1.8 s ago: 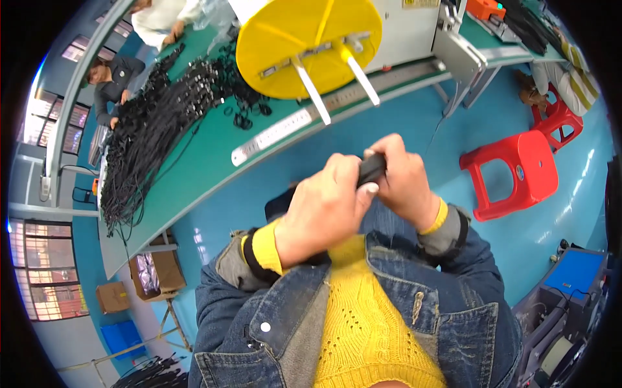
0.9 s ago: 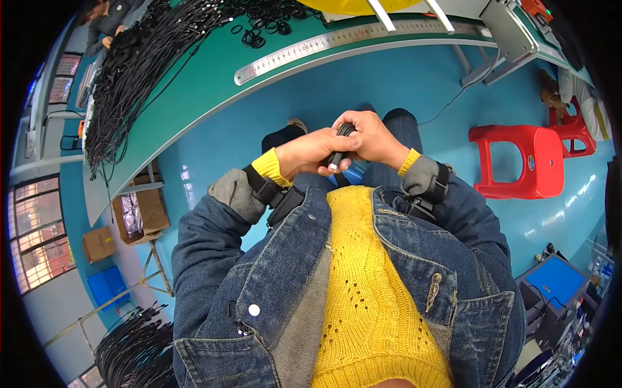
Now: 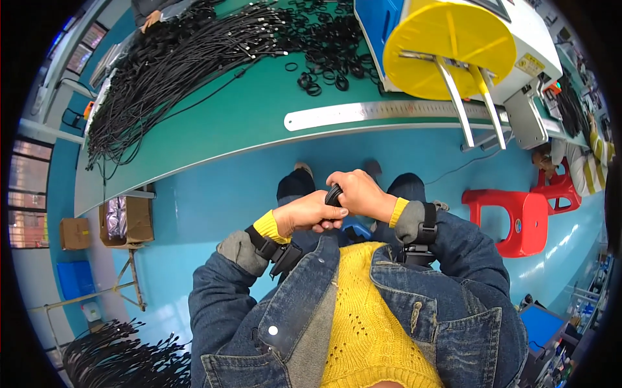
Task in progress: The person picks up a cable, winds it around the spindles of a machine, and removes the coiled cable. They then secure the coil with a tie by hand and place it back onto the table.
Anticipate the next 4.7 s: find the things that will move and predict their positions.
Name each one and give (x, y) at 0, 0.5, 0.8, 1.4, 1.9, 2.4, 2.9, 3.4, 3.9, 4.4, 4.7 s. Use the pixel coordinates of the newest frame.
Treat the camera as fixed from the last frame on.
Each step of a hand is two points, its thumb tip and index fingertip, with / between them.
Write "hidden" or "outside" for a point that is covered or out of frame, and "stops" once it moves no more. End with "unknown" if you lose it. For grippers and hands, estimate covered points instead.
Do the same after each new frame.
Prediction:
black cable: (333, 197) (281, 154) (256, 144) (345, 181) (351, 192) (338, 212) (243, 94) (179, 22) hidden hidden hidden
black cable: hidden hidden hidden hidden hidden hidden hidden hidden (195, 62) (236, 177) (310, 203)
black elastic tie: (292, 67) (293, 56) (271, 127) (373, 182) (357, 190) (335, 190) hidden hidden hidden hidden hidden
left hand: (346, 212)/(340, 217) (296, 155)/(301, 158) (275, 140)/(281, 139) (363, 192)/(364, 196) (361, 219)/(364, 210) (353, 216)/(359, 210) (364, 207)/(364, 189) (178, 37)/(193, 39) (198, 58)/(195, 55) (212, 179)/(218, 171) (291, 209)/(296, 194)
right hand: (337, 193)/(330, 184) (289, 66)/(297, 64) (275, 125)/(283, 132) (376, 191)/(363, 181) (362, 209)/(349, 190) (329, 186)/(339, 179) (325, 190)/(342, 177) (349, 205)/(356, 211) (359, 207)/(362, 210) (414, 144)/(366, 135) (379, 147)/(357, 154)

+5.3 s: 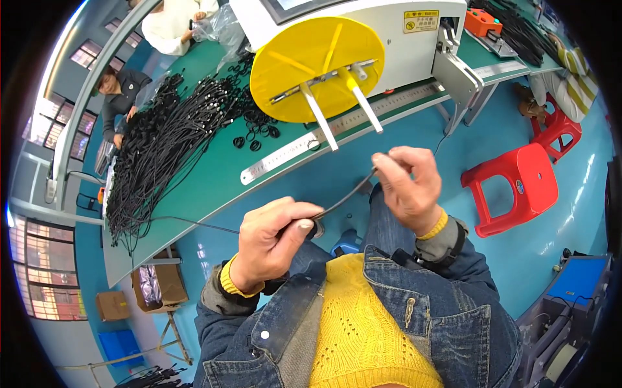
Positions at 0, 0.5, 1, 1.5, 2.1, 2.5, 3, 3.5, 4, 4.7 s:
black cable: (326, 210) (308, 89) (311, 89) (325, 100) (340, 106) (350, 103) (346, 102) (354, 110) (348, 219) (337, 227)
left hand: (306, 215)/(315, 208) (292, 103)/(294, 101) (295, 105)/(296, 102) (302, 124)/(299, 107) (325, 141)/(321, 117) (341, 122)/(328, 93) (336, 114)/(321, 85) (352, 127)/(336, 121) (340, 197)/(336, 194) (355, 235)/(345, 242)
right hand: (379, 164)/(379, 152) (358, 82)/(363, 79) (395, 154)/(395, 153) (386, 172)/(385, 172) (384, 174)/(382, 175) (366, 136)/(375, 128) (348, 123)/(351, 79) (354, 116)/(369, 101) (347, 202)/(353, 193) (341, 217)/(340, 210)

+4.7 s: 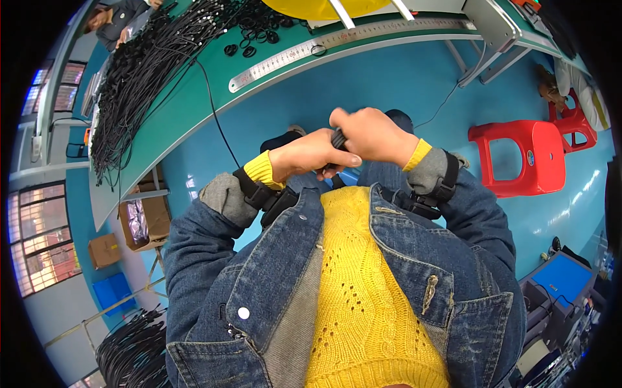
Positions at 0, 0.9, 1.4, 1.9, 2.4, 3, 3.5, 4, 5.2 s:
black cable: (338, 144) (284, 111) (282, 110) (293, 127) (287, 121) (222, 72) hidden hidden hidden
black cable: (215, 116) (215, 116) (215, 116) (215, 116) (215, 116) (215, 116) (230, 86) (182, 78) (245, 141)
black elastic tie: (318, 50) (315, 52) (291, 107) (318, 111) hidden hidden hidden hidden hidden
left hand: (359, 155)/(346, 162) (297, 112)/(305, 113) (295, 111)/(301, 112) (308, 134)/(313, 134) (307, 138)/(314, 128) (237, 74)/(237, 83) (204, 50)/(193, 61) (136, 64)/(136, 60) (226, 156)/(241, 152)
right hand: (344, 133)/(344, 125) (319, 61)/(317, 51) (299, 108)/(300, 114) (323, 126)/(317, 117) (318, 113)/(319, 113) (300, 128)/(312, 124) (316, 147)/(324, 146) (304, 148)/(309, 144) (322, 84)/(305, 34)

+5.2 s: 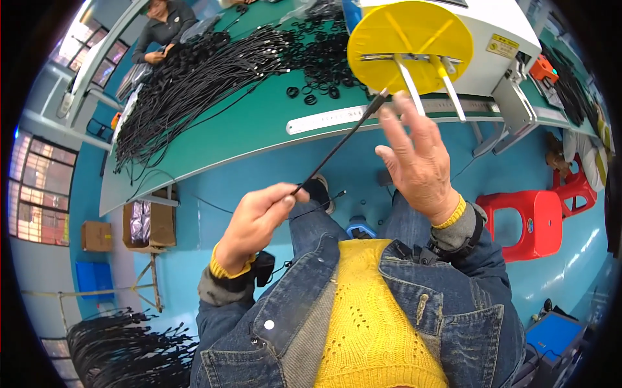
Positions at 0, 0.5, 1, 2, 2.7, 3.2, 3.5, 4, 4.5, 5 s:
black cable: (303, 184) (364, 172) (413, 64) (414, 70) (443, 84) (447, 85) (451, 85) (442, 86) (438, 83) (448, 94)
left hand: (290, 194)/(302, 194) (325, 183)/(332, 193) (388, 76)/(393, 66) (378, 83)/(380, 69) (417, 91)/(421, 71) (434, 99)/(445, 81) (439, 101)/(440, 99) (423, 99)/(422, 90) (424, 95)/(419, 73) (430, 108)/(419, 97)
right hand: (383, 153)/(388, 113) (444, 158)/(456, 137) (458, 95)/(462, 86) (433, 147)/(433, 147) (443, 135)/(443, 136) (430, 107)/(431, 109) (442, 103)/(441, 106) (438, 105)/(444, 93) (431, 101)/(439, 66) (433, 103)/(446, 88)

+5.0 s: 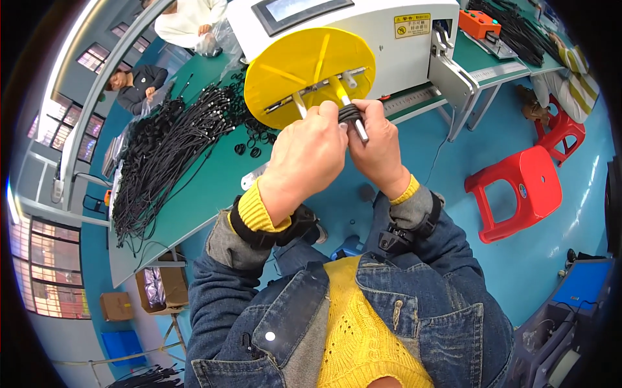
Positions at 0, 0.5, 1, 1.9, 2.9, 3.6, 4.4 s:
black cable: (349, 114) (338, 216) (328, 226) (253, 215) (297, 217) (300, 222) hidden
black elastic tie: (256, 152) (256, 152) (256, 152) hidden (318, 205) (298, 230) hidden
left hand: (341, 133)/(327, 128) (337, 192)/(346, 199) (339, 243)/(335, 245) (260, 213)/(265, 210) (308, 220)/(311, 225) (301, 226)/(315, 219) (326, 228)/(323, 225)
right hand: (347, 125)/(355, 105) (342, 204)/(347, 194) (332, 222)/(329, 214) (253, 137)/(258, 135) (323, 216)/(323, 210) (320, 191)/(322, 201) (298, 219)/(314, 213)

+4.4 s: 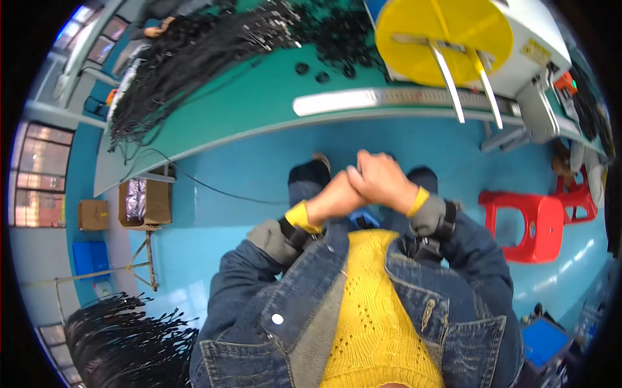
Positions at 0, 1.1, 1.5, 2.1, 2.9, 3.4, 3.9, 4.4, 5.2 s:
black cable: (224, 193) (236, 200) (304, 190) (518, 89) (480, 59) (484, 70) (495, 83) (529, 107) (527, 86)
left hand: (376, 190)/(374, 186) (314, 210)/(311, 196) (363, 179)/(370, 174) (444, 83)/(448, 66) (425, 61)/(426, 55) (418, 78)/(418, 67) (425, 97)/(433, 75) (470, 100)/(487, 81) (464, 96)/(470, 96)
right hand: (348, 170)/(363, 169) (360, 205)/(365, 209) (411, 175)/(416, 157) (495, 99)/(499, 87) (456, 114)/(461, 122) (438, 159)/(440, 163) (437, 164)/(439, 166) (468, 107)/(472, 108) (476, 109)/(484, 112)

